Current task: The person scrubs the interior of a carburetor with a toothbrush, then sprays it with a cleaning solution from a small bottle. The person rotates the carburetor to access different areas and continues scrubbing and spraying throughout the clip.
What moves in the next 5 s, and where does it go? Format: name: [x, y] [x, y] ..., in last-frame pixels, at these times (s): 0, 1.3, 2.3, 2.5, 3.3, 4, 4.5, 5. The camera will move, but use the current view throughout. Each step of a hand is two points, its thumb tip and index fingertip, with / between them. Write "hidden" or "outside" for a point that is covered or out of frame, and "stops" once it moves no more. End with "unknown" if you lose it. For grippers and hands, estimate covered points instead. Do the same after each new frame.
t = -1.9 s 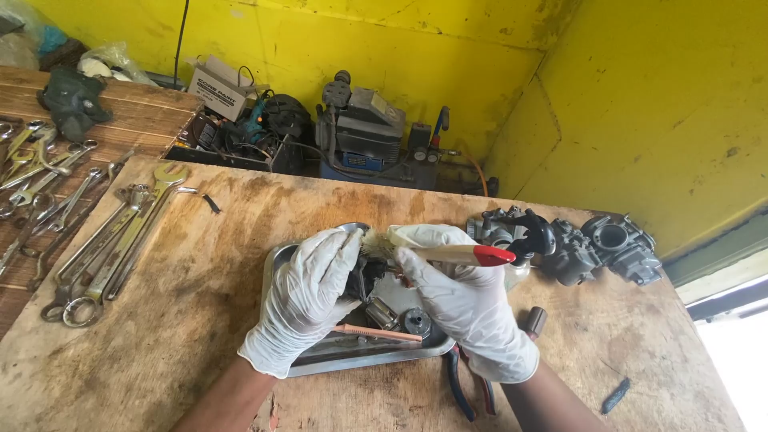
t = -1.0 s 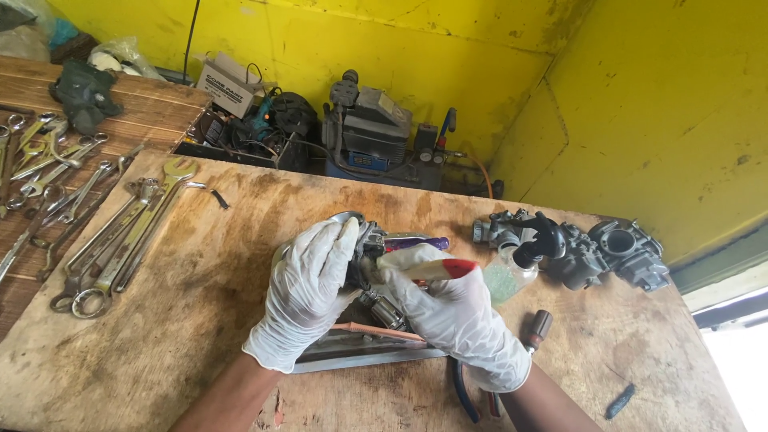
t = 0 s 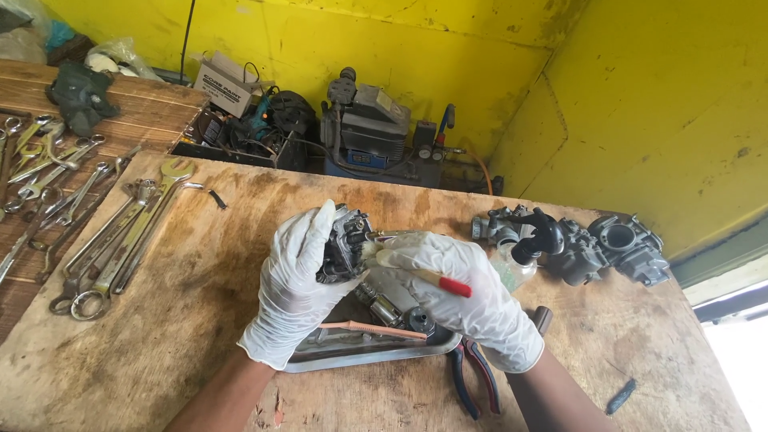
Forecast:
gray open carburetor body: [341, 246] [351, 249] [347, 246] [350, 250] [344, 247] [353, 255] [353, 255] [358, 262]
wooden brush with red tip: [416, 271] [408, 287] [438, 256] [412, 269] [464, 237] [458, 227] [446, 241] [459, 229]
left hand: [364, 261]/[328, 205] [361, 251]/[349, 210] [353, 260]/[339, 211] [358, 261]/[343, 214] [357, 259]/[333, 210] [375, 269]/[349, 214] [377, 268]/[345, 211] [383, 277]/[356, 215]
right hand: [397, 271]/[391, 257] [397, 270]/[390, 259] [413, 252]/[405, 243] [388, 250]/[380, 242] [415, 226]/[425, 211] [404, 224]/[414, 208] [398, 240]/[400, 231] [416, 224]/[417, 214]

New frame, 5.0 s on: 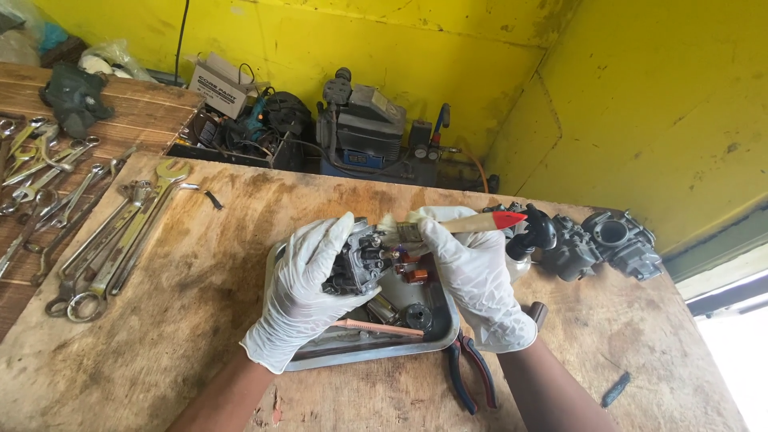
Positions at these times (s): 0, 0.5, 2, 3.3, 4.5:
gray open carburetor body: [353, 259] [342, 247] [351, 255] [362, 270] [341, 248]
wooden brush with red tip: [452, 226] [421, 265] [426, 253] [450, 230] [424, 254]
left hand: [378, 274]/[351, 213] [370, 267]/[327, 204] [372, 268]/[346, 213] [383, 289]/[366, 226] [366, 265]/[330, 203]
right hand: [410, 221]/[411, 211] [378, 264]/[379, 248] [381, 269]/[375, 256] [409, 231]/[407, 224] [383, 251]/[377, 244]

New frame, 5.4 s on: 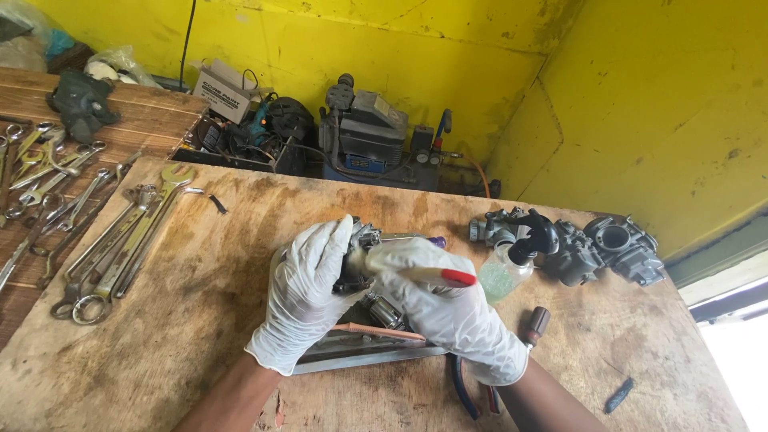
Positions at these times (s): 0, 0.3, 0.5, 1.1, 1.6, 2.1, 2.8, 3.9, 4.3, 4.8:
wooden brush with red tip: [413, 272] [409, 276] [414, 273] [438, 256] [430, 258] [414, 267] [439, 237] [420, 263] [405, 276] [458, 231]
left hand: [378, 279]/[344, 219] [376, 280]/[345, 220] [372, 273]/[348, 218] [362, 271]/[343, 216] [365, 264]/[326, 210] [364, 268]/[346, 220] [370, 269]/[338, 217] [361, 269]/[353, 225] [363, 260]/[348, 216] [365, 264]/[333, 213]
right hand: [387, 275]/[376, 260] [376, 280]/[377, 257] [376, 279]/[385, 247] [397, 266]/[398, 265] [378, 251]/[379, 251] [379, 235]/[385, 229] [393, 233]/[402, 227] [379, 252]/[385, 244] [379, 261]/[392, 255] [401, 228]/[411, 216]

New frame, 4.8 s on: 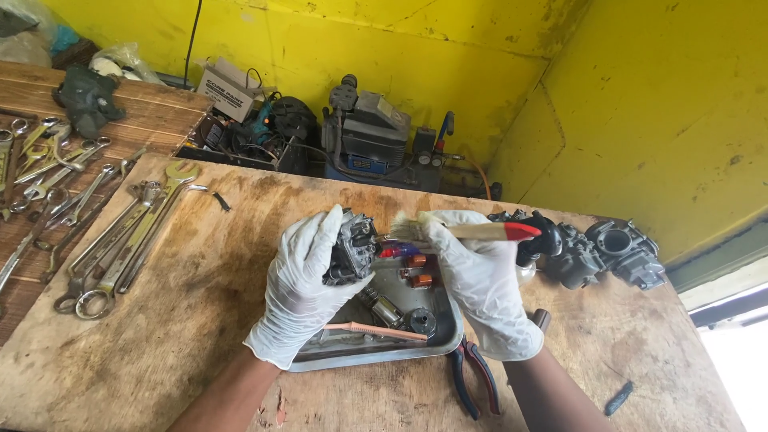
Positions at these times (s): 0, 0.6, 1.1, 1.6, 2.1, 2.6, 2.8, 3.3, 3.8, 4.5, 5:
gray open carburetor body: [348, 248] [359, 256] [364, 261] [362, 260] [366, 268] [366, 272] [367, 272] [349, 256] [356, 256] [348, 251] [348, 249]
wooden brush with red tip: [462, 230] [447, 248] [418, 277] [437, 257] [444, 247] [436, 267] [432, 280] [414, 297] [412, 289] [439, 270] [442, 255]
left hand: [369, 262]/[338, 210] [370, 275]/[354, 220] [363, 285]/[360, 223] [370, 271]/[358, 222] [370, 287]/[372, 232] [376, 278]/[376, 232] [376, 269]/[376, 231] [377, 274]/[349, 213] [372, 269]/[357, 219] [368, 266]/[338, 211] [369, 264]/[335, 209]
right hand: [405, 226]/[416, 215] [397, 253]/[391, 247] [399, 264]/[385, 253] [402, 259]/[401, 246] [409, 244]/[410, 222] [403, 269]/[398, 244] [390, 281]/[388, 264] [376, 287]/[369, 276] [376, 296]/[371, 276] [401, 284]/[393, 256] [398, 261]/[395, 245]

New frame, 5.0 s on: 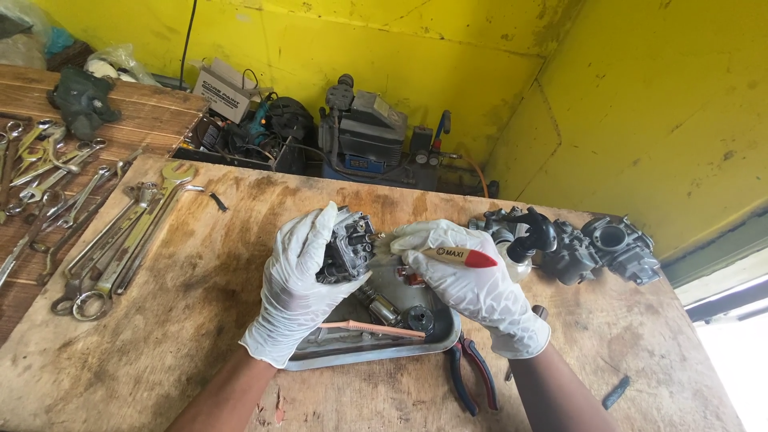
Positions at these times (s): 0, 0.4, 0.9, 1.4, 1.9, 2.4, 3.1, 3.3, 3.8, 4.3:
gray open carburetor body: [344, 247] [343, 247] [346, 249] [360, 260] [365, 277] [362, 274] [350, 254] stops
wooden brush with red tip: [438, 252] [441, 246] [446, 251] [455, 234] [445, 248] [427, 283] [425, 275] [427, 262] [437, 241] [454, 228]
left hand: [366, 262]/[331, 207] [370, 266]/[326, 203] [370, 278]/[329, 203] [390, 297]/[354, 213] [380, 298]/[376, 239] [381, 289]/[373, 232] [375, 273]/[347, 210] [375, 271]/[344, 208] [370, 274]/[334, 206] [375, 290]/[331, 203]
right hand: [394, 258]/[391, 242] [398, 249]/[397, 231] [407, 254]/[405, 240] [406, 235]/[412, 219] [403, 254]/[399, 245] [397, 297]/[378, 253] [409, 287]/[394, 254] [404, 281]/[399, 261] [396, 246]/[394, 233] [415, 230]/[415, 225]

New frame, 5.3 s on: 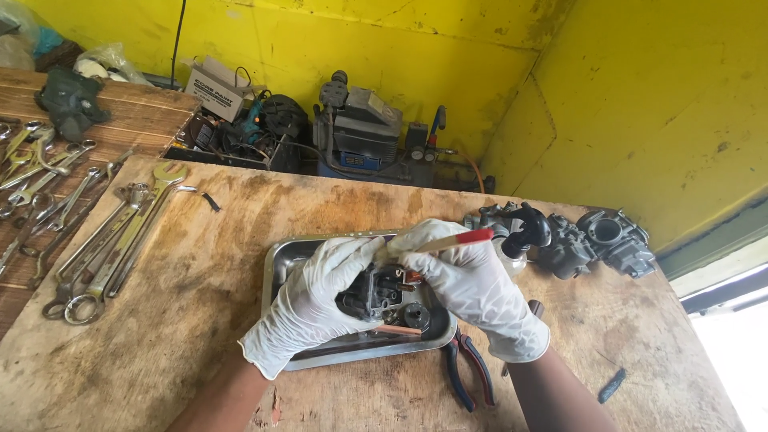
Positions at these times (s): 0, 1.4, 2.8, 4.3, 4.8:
gray open carburetor body: [366, 286] [345, 261] [356, 264] [363, 280] [352, 268]
wooden brush with red tip: [433, 246] [419, 285] [452, 221] [433, 264] [411, 286]
left hand: [393, 322]/[380, 242] [382, 303]/[347, 213] [371, 285]/[361, 230] [382, 292]/[375, 237] [379, 291]/[362, 225]
right hand: [388, 253]/[387, 248] [384, 263]/[385, 250] [395, 229]/[409, 214] [392, 267]/[386, 256] [381, 285]/[375, 270]

